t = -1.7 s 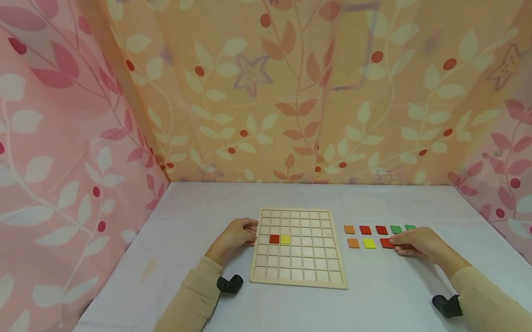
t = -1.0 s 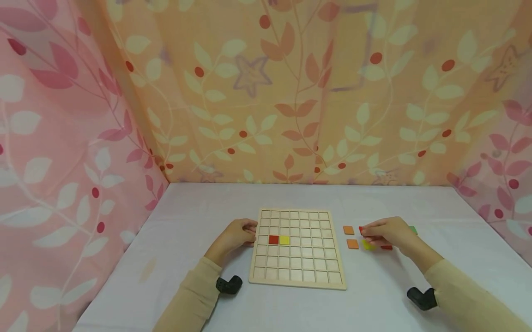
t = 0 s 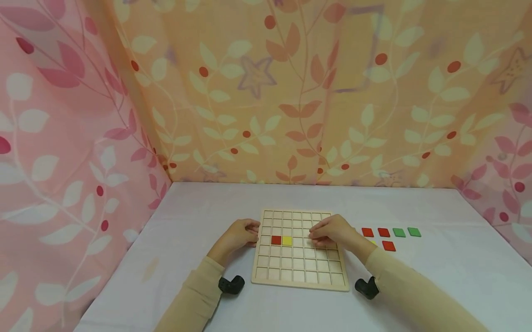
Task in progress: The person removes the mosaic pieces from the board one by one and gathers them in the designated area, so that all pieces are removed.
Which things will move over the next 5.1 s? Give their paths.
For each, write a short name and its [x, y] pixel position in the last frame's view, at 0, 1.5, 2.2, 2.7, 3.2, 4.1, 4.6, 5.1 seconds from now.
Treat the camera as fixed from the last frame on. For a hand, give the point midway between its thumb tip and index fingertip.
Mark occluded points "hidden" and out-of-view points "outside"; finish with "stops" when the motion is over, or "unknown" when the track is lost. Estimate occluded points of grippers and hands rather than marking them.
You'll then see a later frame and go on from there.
yellow square mosaic tile: [287, 241] [287, 241] [286, 241] [287, 241] [313, 239] [351, 239] [370, 239] [394, 241]
right hand: [309, 236] [289, 242] [289, 239] [289, 238] [315, 238] [353, 238] [375, 238] [399, 238]

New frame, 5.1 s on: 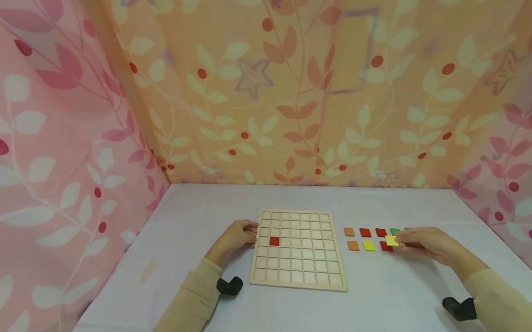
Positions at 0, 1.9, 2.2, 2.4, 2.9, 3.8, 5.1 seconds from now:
yellow square mosaic tile: [391, 241] hidden [403, 246] stops

